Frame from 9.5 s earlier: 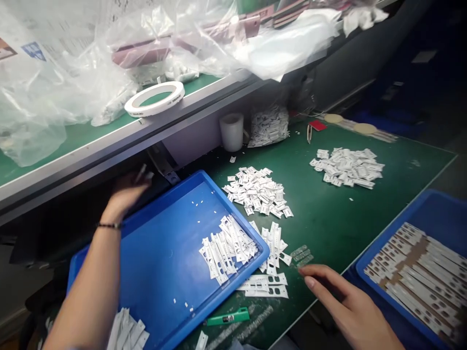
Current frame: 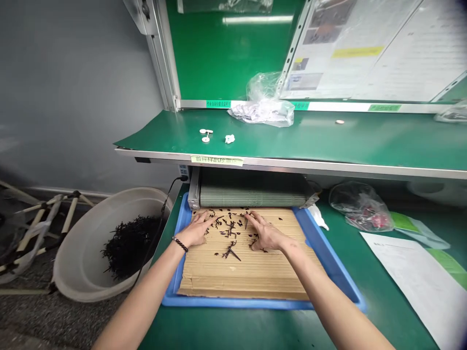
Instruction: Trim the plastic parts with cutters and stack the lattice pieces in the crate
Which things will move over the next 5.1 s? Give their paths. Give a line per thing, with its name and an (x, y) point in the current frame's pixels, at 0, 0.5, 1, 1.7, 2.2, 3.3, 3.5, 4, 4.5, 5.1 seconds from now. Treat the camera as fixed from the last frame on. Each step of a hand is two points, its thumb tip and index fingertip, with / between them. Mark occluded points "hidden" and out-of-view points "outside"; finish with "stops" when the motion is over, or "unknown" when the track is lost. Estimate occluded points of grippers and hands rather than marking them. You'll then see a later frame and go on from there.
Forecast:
bunch of black plastic sprues: (231, 236) (232, 238) (226, 245) (229, 248) (226, 246) hidden hidden hidden hidden hidden
left hand: (203, 240)/(216, 217) (217, 244)/(228, 227) (212, 256)/(216, 225) (221, 264)/(226, 232) (214, 253)/(224, 245) (192, 224)/(195, 221) (192, 221)/(195, 220) (183, 234)/(175, 224) (178, 236)/(171, 227) (210, 212)/(212, 210)
right hand: (256, 249)/(246, 214) (248, 244)/(239, 231) (241, 260)/(229, 231) (238, 261)/(230, 231) (241, 254)/(228, 240) (283, 232)/(279, 222) (289, 234)/(286, 223) (306, 239)/(309, 231) (326, 261)/(323, 245) (278, 238)/(269, 230)

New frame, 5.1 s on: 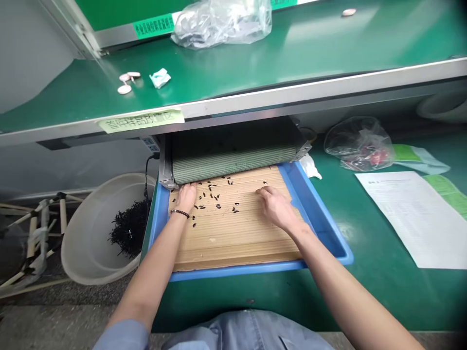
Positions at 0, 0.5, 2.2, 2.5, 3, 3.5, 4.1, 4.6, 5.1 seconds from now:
handful of small black plastic parts: hidden hidden (199, 211) (200, 210) (198, 204) (196, 198) (199, 207) (186, 213) (184, 216)
left hand: (193, 188)/(196, 185) (191, 191)/(194, 187) (202, 198)/(201, 201) (203, 198)/(205, 199) (210, 192)/(211, 188) (199, 190)/(200, 194) (203, 208)/(204, 205) (191, 204)/(191, 208) (185, 210)/(188, 207)
right hand: (265, 199)/(257, 193) (231, 185)/(227, 184) (203, 206)/(199, 207) (209, 192)/(203, 189) (213, 172)/(212, 174) (216, 197)/(213, 197) (215, 199)/(214, 198) (211, 204)/(213, 201) (215, 202)/(212, 201)

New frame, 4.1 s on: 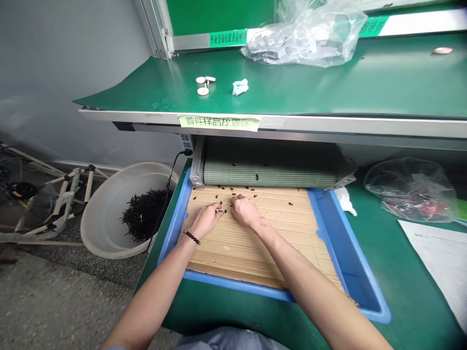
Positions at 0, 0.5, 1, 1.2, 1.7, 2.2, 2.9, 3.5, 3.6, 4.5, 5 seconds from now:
handful of small black plastic parts: (218, 210) (207, 213) (205, 215) hidden hidden hidden hidden (235, 226) (233, 226) (234, 216) hidden
left hand: (222, 212)/(223, 209) (214, 205)/(212, 209) (207, 210)/(210, 207) (214, 207)/(216, 209) (215, 212)/(214, 212) unknown
right hand: (235, 206)/(233, 204) (230, 210)/(233, 207) (235, 209)/(231, 208) (234, 209)/(229, 208) (233, 208)/(230, 205) (219, 226)/(214, 228) (268, 199)/(264, 198) (269, 204)/(265, 201) (271, 207)/(265, 205) (256, 207)/(250, 205) (269, 202)/(264, 197)

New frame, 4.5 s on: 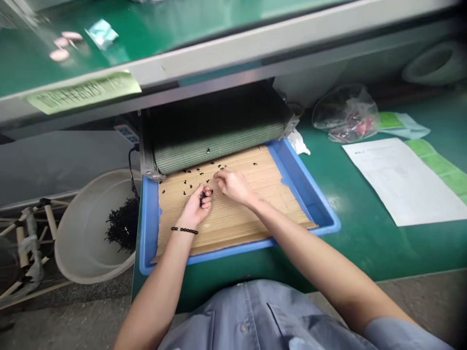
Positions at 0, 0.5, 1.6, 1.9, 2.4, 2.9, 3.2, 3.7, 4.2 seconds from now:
handful of small black plastic parts: hidden (204, 187) (204, 187) (204, 187) (204, 187) (204, 187) (202, 189) (212, 187) (214, 189)
left hand: (203, 185)/(207, 189) (118, 232)/(117, 228) (60, 242)/(73, 233) (120, 216)/(121, 210) (167, 191)/(167, 182) (171, 191)/(178, 183) (182, 183)/(186, 173) (191, 181)/(196, 171) (200, 186)/(210, 180)
right hand: (221, 180)/(216, 180) (234, 171)/(230, 168) (239, 173)/(237, 172) (239, 167)/(236, 162) (217, 167)/(214, 167) (210, 173)/(204, 172) (205, 176)/(200, 176) (223, 165)/(221, 167) (221, 178)/(214, 175)

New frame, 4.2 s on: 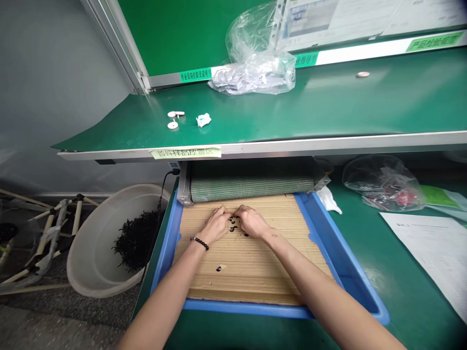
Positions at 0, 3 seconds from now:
right hand: (245, 215)/(237, 211) (208, 250)/(207, 242)

